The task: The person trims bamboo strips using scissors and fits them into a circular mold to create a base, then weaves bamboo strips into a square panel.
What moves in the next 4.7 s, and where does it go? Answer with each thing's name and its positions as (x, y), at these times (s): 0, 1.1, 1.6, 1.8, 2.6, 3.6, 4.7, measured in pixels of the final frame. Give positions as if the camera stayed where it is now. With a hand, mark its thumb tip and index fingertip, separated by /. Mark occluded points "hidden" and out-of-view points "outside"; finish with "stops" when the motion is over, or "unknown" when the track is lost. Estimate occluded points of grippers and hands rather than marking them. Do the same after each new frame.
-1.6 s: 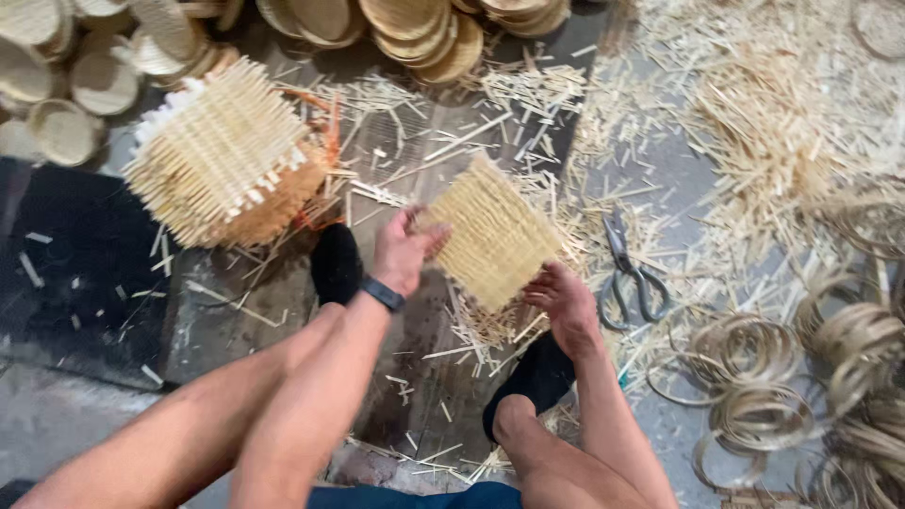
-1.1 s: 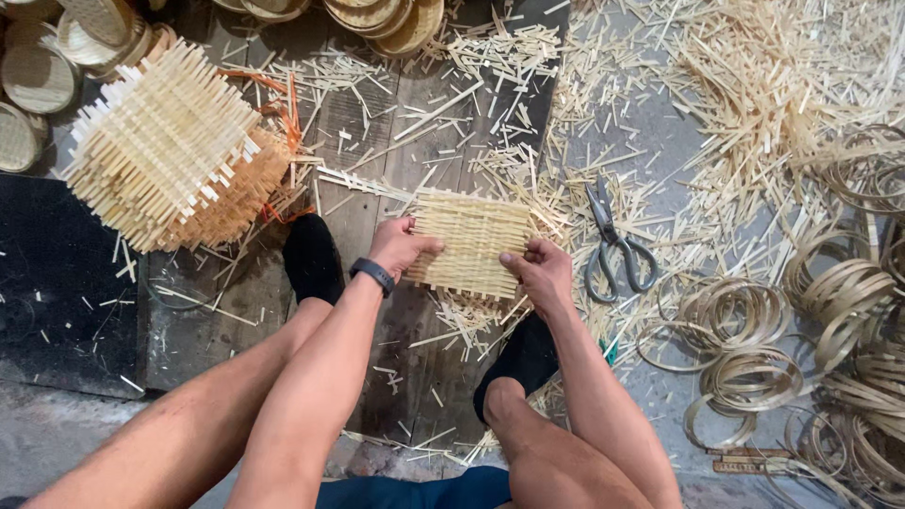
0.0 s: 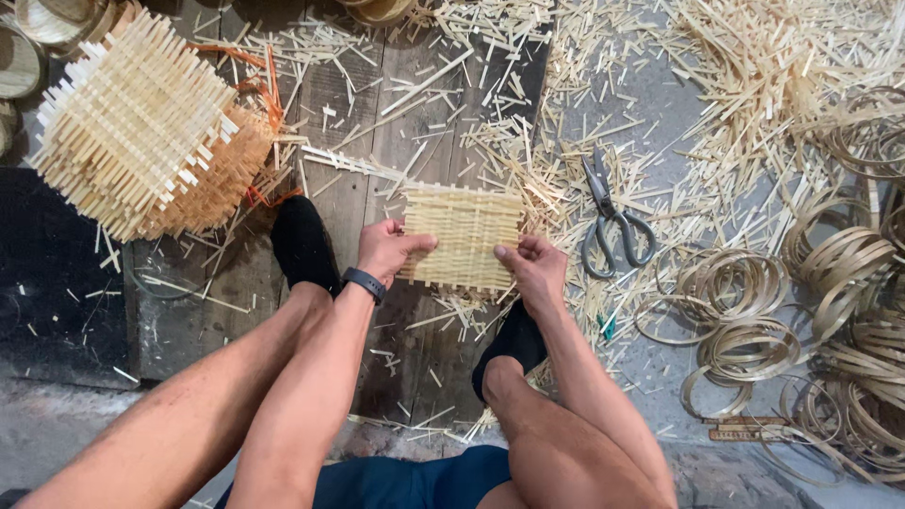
woven bamboo panel: (458, 238) (469, 242) (472, 256) stops
thin bamboo ring: hidden hidden hidden hidden (509, 372) (470, 280) (467, 247)
left hand: (430, 240)/(423, 226) (447, 276)/(446, 276) (504, 312)/(493, 329) (552, 296)/(532, 314) (461, 194)/(472, 275) (459, 208)/(440, 228) (431, 234)/(431, 228)
right hand: (500, 248)/(510, 241) (513, 253)/(531, 244) (721, 316)/(727, 313) (688, 319)/(683, 310) (487, 282)/(500, 263) (529, 209)/(540, 255) (508, 243)/(516, 234)

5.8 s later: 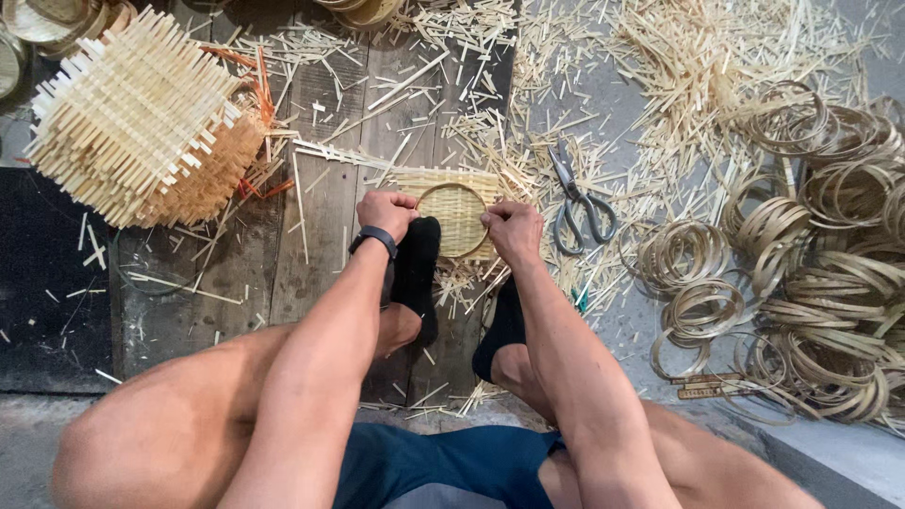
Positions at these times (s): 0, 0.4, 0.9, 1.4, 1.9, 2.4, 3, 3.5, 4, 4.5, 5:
woven bamboo panel: (451, 215) (451, 215) (463, 209) (461, 217) (459, 224) (467, 214) (476, 176) (477, 185) (475, 185) (474, 189) (474, 196)
large metal scissors: (574, 195) (574, 195) (574, 195) (574, 195) (574, 195) (574, 195) (559, 221) (522, 215) stops
left hand: (416, 212)/(414, 202) (418, 202)/(410, 200) (465, 179)/(468, 174) (464, 178)/(449, 181) (459, 189)/(446, 186) (441, 242)/(450, 238) (472, 208)/(482, 176) (470, 217)/(468, 180) (468, 218)/(474, 185) (472, 214)/(462, 180) (466, 228)/(476, 193)
right hand: (486, 216)/(491, 210) (486, 217)/(491, 210) (445, 243)/(439, 259) (497, 212)/(501, 211) (493, 209)/(494, 227) (619, 235)/(623, 234) (555, 254)/(569, 247) (528, 234)/(550, 224) (549, 228)/(559, 227) (543, 230)/(560, 221) (541, 231)/(566, 221)

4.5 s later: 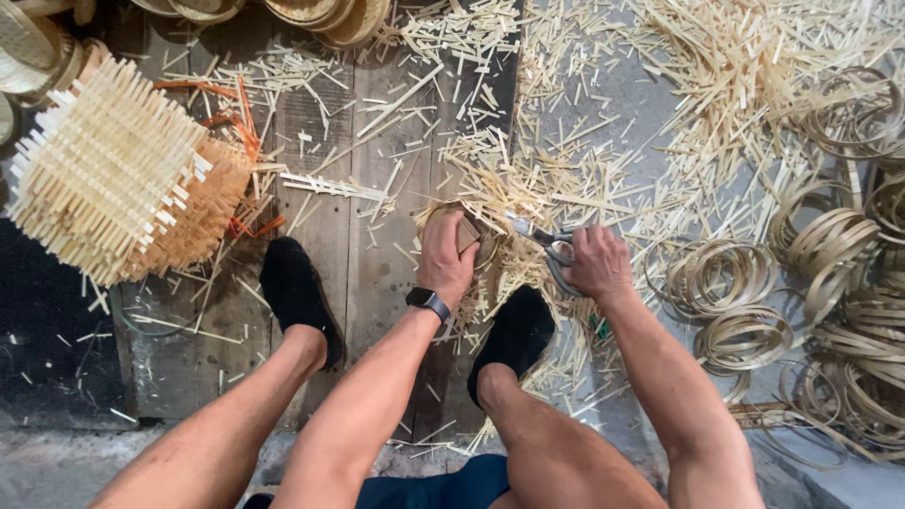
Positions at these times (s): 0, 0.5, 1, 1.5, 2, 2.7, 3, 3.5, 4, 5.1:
woven bamboo panel: (465, 233) (466, 239) (463, 239) (465, 240) (466, 245) (461, 247) (466, 250) (468, 254) (467, 255) (475, 272)
large metal scissors: (544, 239) (544, 239) (534, 240) (525, 238) (521, 235) (541, 237) (522, 240) (522, 242) (587, 219) (580, 216)
round wooden mold with block handle: (465, 236) (466, 242) (463, 242) (465, 245) (466, 247) (461, 249) (466, 252) (468, 254) (467, 256) (475, 268)
left hand: (474, 246)/(459, 212) (468, 261)/(476, 226) (481, 261)/(464, 221) (460, 266)/(480, 235) (474, 263)/(488, 241) (470, 272)/(477, 237) (461, 270)/(486, 249) (455, 279)/(484, 266) (454, 254)/(444, 218) (440, 273)/(440, 270)
right hand: (562, 252)/(583, 241) (559, 255)/(588, 242) (549, 254)/(575, 240) (537, 258)/(565, 238) (536, 253)/(562, 235) (556, 253)/(580, 243) (550, 253)/(567, 240) (541, 258)/(565, 247) (581, 256)/(613, 232) (507, 282)/(505, 281)

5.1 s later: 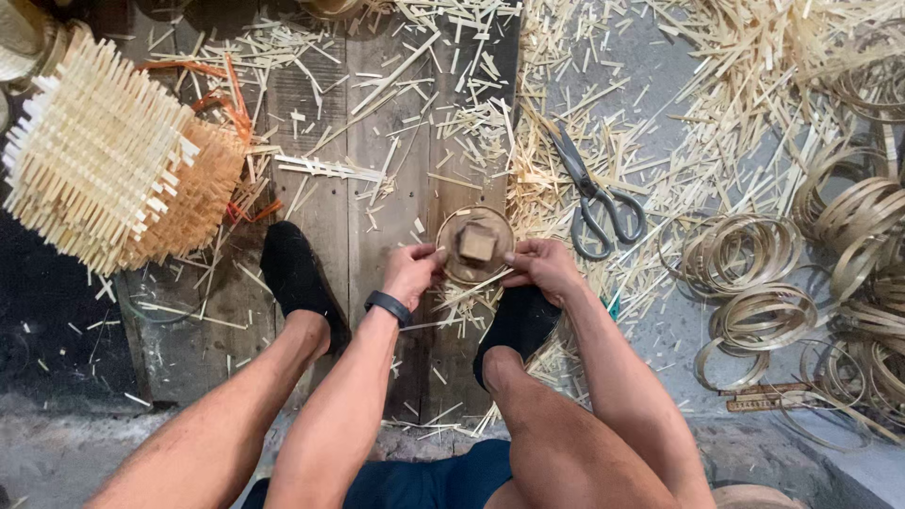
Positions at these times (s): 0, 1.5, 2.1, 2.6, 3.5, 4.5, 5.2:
woven bamboo panel: (475, 247) (405, 215) hidden hidden hidden hidden hidden
thin bamboo ring: (475, 246) (405, 215) hidden hidden hidden hidden hidden
round wooden mold with block handle: (475, 243) (493, 244) (475, 244) (453, 230) (462, 226) hidden hidden
woven bamboo panel: (98, 151) (98, 151) (98, 151) (98, 151) (86, 139) (445, 219) (445, 218)
left hand: (440, 250)/(440, 247) (397, 167)/(394, 174) (432, 154)/(428, 163) (285, 175)/(262, 143) (158, 189)/(128, 167) (422, 256)/(400, 227) (410, 222)/(405, 210)
right hand: (508, 257)/(506, 256) (509, 247)/(504, 246) (497, 249)/(489, 233) (475, 227)/(471, 222) (484, 233)/(481, 228) (491, 232)/(502, 232) (491, 228)/(499, 231)

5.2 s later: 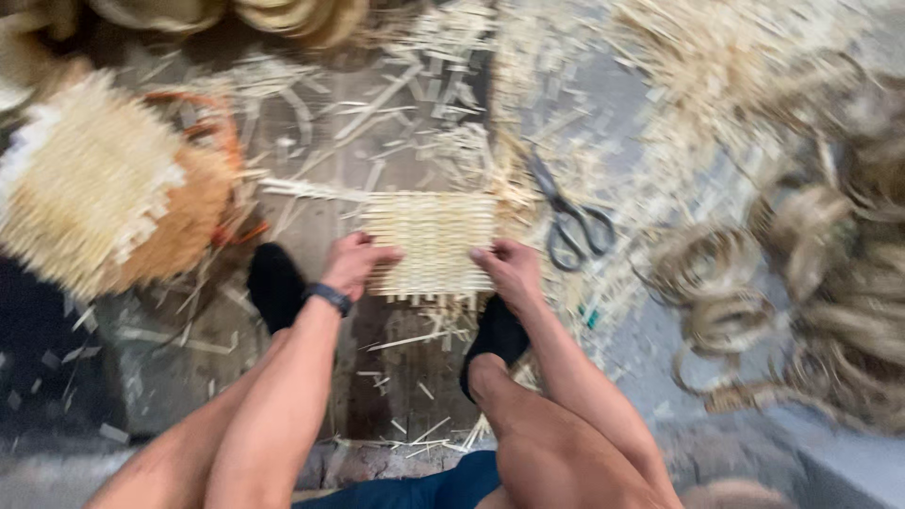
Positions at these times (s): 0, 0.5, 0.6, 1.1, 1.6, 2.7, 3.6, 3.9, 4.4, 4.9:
thin bamboo ring: hidden hidden hidden (674, 340) (687, 335) (466, 326) (440, 268) (431, 243) (441, 238) (441, 238)
narrow bamboo hoop: hidden hidden hidden (665, 338) (643, 327) stops
left hand: (397, 251)/(392, 240) (328, 228)/(323, 217) (323, 230)/(315, 222) (322, 217)/(313, 207) (351, 205)/(342, 195) (412, 200)/(439, 259) (404, 201)/(387, 224) (384, 202)/(389, 217) (408, 231)/(401, 221) (407, 232)/(400, 228)
right hand: (474, 252)/(481, 255) (710, 300)/(729, 298) (724, 345)/(741, 356) (637, 355)/(656, 342) (686, 333)/(691, 319) (449, 266)/(444, 236) (474, 200)/(486, 242) (471, 235)/(470, 225) (474, 228)/(483, 220) (477, 229)/(485, 223)

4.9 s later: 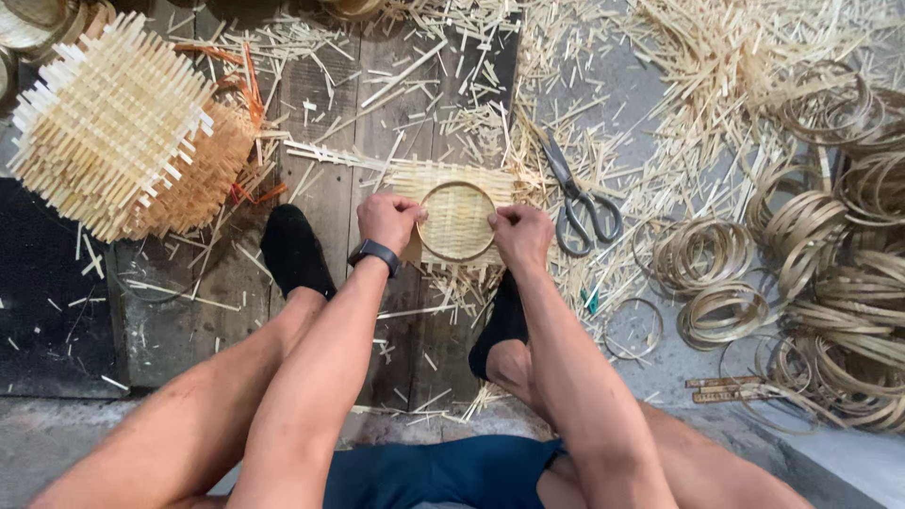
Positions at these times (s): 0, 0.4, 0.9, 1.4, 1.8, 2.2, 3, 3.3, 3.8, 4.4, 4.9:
large metal scissors: (571, 192) (571, 192) (571, 192) (571, 192) (571, 192) (571, 192) (571, 192) (571, 192) (562, 218) (540, 250) (528, 233)
woven bamboo panel: (454, 216) (454, 216) (454, 216) (454, 216) (462, 219) (463, 221) (460, 216) (479, 199) (440, 237) (470, 203) (477, 202)
left hand: (424, 211)/(417, 207) (421, 215)/(416, 206) (424, 212)/(417, 208) (424, 216)/(420, 210) (471, 188)/(472, 180) (465, 178)/(466, 180) (455, 168)/(457, 164) (467, 211)/(474, 206) (451, 250)/(447, 212) (479, 234)/(471, 194) (483, 229)/(473, 195)
right hand: (494, 215)/(501, 211) (492, 215)/(500, 211) (490, 220)/(496, 217) (492, 225)/(501, 222) (448, 250)/(441, 263) (446, 256)/(440, 273) (573, 170)/(580, 163) (703, 217)/(702, 218) (566, 251)/(583, 230) (535, 269)/(560, 255) (553, 248)/(561, 249)

